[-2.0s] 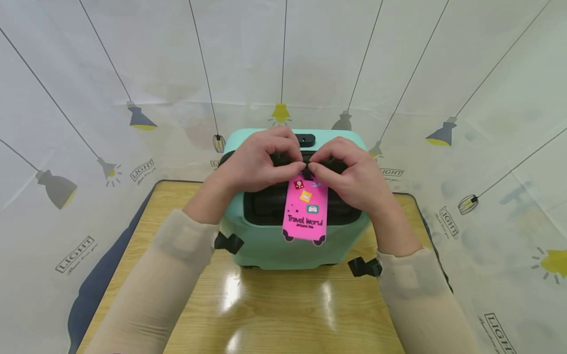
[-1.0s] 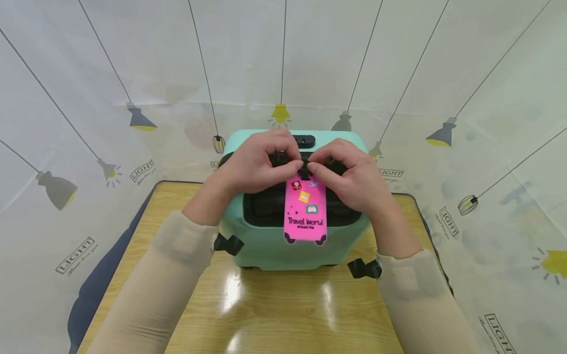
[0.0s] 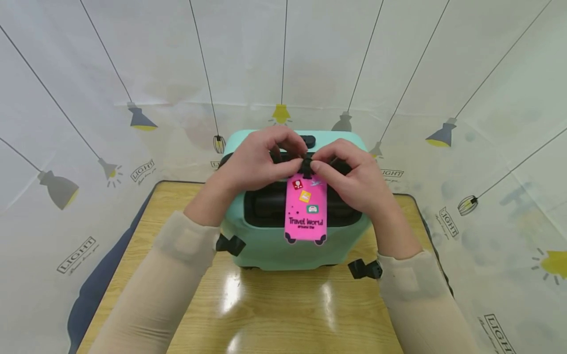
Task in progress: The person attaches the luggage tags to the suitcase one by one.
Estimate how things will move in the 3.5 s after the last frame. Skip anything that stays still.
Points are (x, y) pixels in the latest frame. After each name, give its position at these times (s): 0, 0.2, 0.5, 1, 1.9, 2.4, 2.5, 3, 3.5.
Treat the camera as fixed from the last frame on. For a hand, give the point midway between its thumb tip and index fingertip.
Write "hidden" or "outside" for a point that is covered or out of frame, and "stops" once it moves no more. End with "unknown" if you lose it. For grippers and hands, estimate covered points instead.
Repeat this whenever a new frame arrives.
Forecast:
right hand: (313, 165) (313, 166) (312, 167) (315, 164) (318, 162) (319, 172) (317, 174) (317, 187) (323, 181)

